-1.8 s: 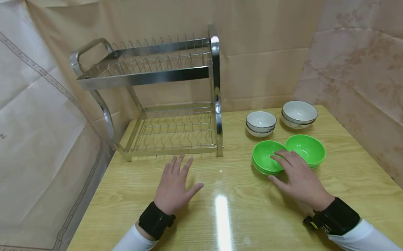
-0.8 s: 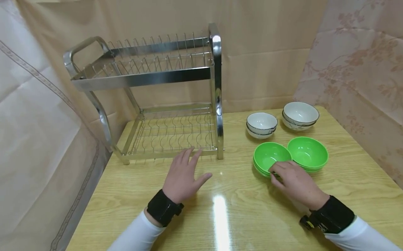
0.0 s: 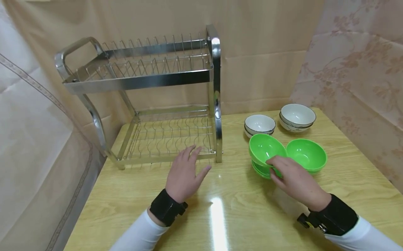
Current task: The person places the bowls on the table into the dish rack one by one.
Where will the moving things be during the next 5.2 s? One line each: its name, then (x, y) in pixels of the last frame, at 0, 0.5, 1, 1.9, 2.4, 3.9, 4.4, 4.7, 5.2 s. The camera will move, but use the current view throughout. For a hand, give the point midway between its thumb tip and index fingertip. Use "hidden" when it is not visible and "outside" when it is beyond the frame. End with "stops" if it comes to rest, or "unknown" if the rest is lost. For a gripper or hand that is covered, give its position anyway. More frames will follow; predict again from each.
small green plastic bowl: (267, 150) (213, 159) (206, 156) (200, 152) (193, 123) (201, 113) stops
left hand: (205, 156) (198, 150) (194, 149) (189, 146) (188, 119) (198, 112) (196, 113) (210, 137) (224, 150)
right hand: (268, 168) (221, 182) (210, 179) (211, 179) (213, 197) (214, 202) (218, 196) (237, 174) (261, 167)

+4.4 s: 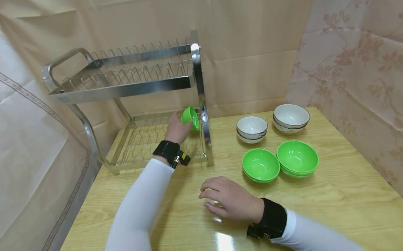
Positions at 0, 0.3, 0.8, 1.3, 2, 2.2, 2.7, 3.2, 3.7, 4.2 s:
small green plastic bowl: (261, 165) (261, 165) (261, 165) (258, 160) (253, 154) (253, 154) (249, 147) (227, 162) (224, 163) (187, 158)
left hand: (186, 117) (198, 142) (210, 155) (208, 155) (211, 157) (210, 156) (208, 154) (212, 156) (211, 158) (176, 156)
right hand: (204, 201) (224, 179) (250, 171) unknown

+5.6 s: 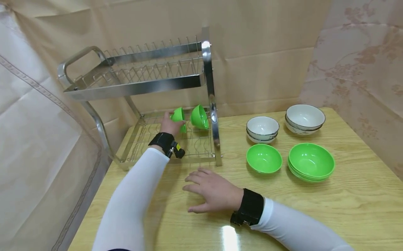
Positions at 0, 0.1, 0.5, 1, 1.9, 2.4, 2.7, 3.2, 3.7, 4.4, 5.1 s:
small green plastic bowl: (264, 159) (264, 159) (264, 159) (264, 159) (264, 159) (264, 159) (258, 158) (260, 159) (253, 156) (234, 170) (197, 168)
left hand: (180, 117) (180, 117) (181, 118) (181, 119) (203, 141) (212, 152) (210, 151) (212, 152) (223, 159) (226, 163) (188, 164)
right hand: (186, 199) (186, 199) (186, 201) (186, 201) (219, 182) (251, 166) (257, 172) (259, 173) (254, 173) (242, 191) (229, 189)

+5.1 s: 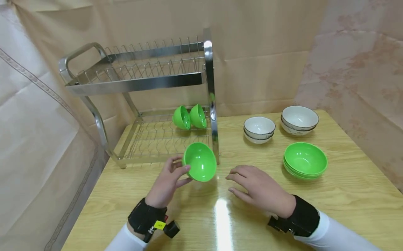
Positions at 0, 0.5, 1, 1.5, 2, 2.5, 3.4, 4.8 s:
small green plastic bowl: (200, 162) (156, 128) (162, 117) stops
left hand: (188, 160) (152, 128) (163, 117) (165, 114) (161, 116) (159, 117) (211, 157) (218, 160)
right hand: (227, 185) (193, 192) (182, 195) (183, 197) (182, 198) (183, 199) (231, 180) (254, 136)

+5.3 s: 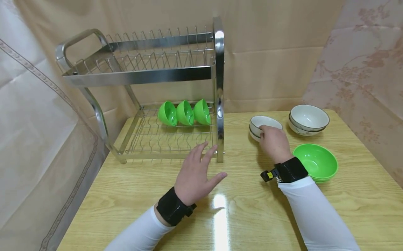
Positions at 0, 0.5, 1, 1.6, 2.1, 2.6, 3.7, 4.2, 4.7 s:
small white ceramic bowl: (266, 125) (265, 127) (231, 162) (223, 167) (185, 154) (143, 128) (152, 109) (153, 112) (152, 113)
right hand: (261, 131) (260, 138) (234, 182) (228, 189) (212, 186) (181, 187) stops

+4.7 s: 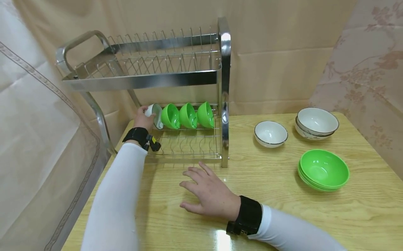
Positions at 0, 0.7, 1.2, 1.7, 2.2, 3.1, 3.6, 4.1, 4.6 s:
small white ceramic bowl: (271, 134) (271, 134) (271, 134) (271, 134) (270, 133) (270, 141) (259, 162) (243, 176) (233, 181)
left hand: (150, 110) (181, 128) (238, 168) (235, 166) (234, 167) (235, 169) (228, 162) (229, 166) (219, 171)
right hand: (181, 195) (218, 193) (253, 169) (253, 158) (258, 142) (264, 153) (254, 180) (241, 202) (235, 205)

